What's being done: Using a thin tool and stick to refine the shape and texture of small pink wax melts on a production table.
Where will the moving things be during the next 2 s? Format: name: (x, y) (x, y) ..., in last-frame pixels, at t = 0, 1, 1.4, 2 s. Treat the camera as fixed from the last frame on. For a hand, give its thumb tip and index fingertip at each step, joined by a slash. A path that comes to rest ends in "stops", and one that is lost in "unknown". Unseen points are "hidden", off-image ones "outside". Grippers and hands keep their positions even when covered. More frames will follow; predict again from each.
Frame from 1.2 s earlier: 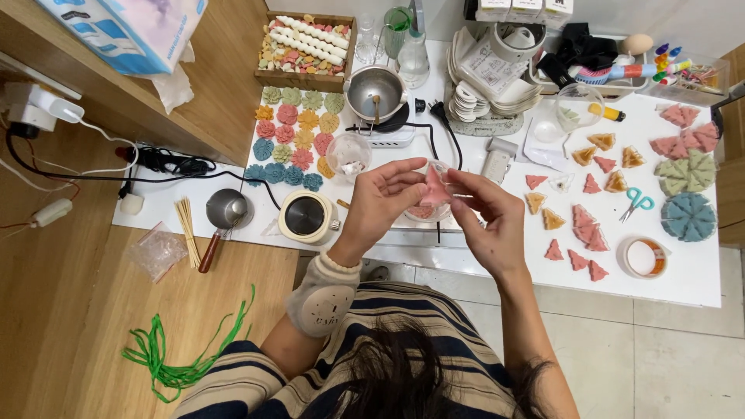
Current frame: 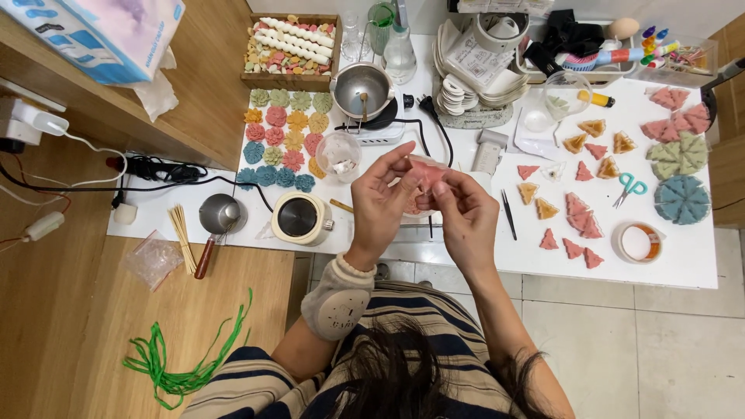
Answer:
pink triangular wax melt: (426, 180) (429, 171) (422, 174) (631, 257)
clear plastic triangular mold: (423, 183) (399, 173) (360, 159) (534, 278)
left hand: (419, 175)/(414, 144) (403, 171)/(406, 159) (352, 158)/(356, 150) (516, 272)/(532, 261)
right hand: (440, 185)/(432, 177) (439, 172)/(443, 169) (430, 178)/(435, 173) (637, 271)/(641, 269)

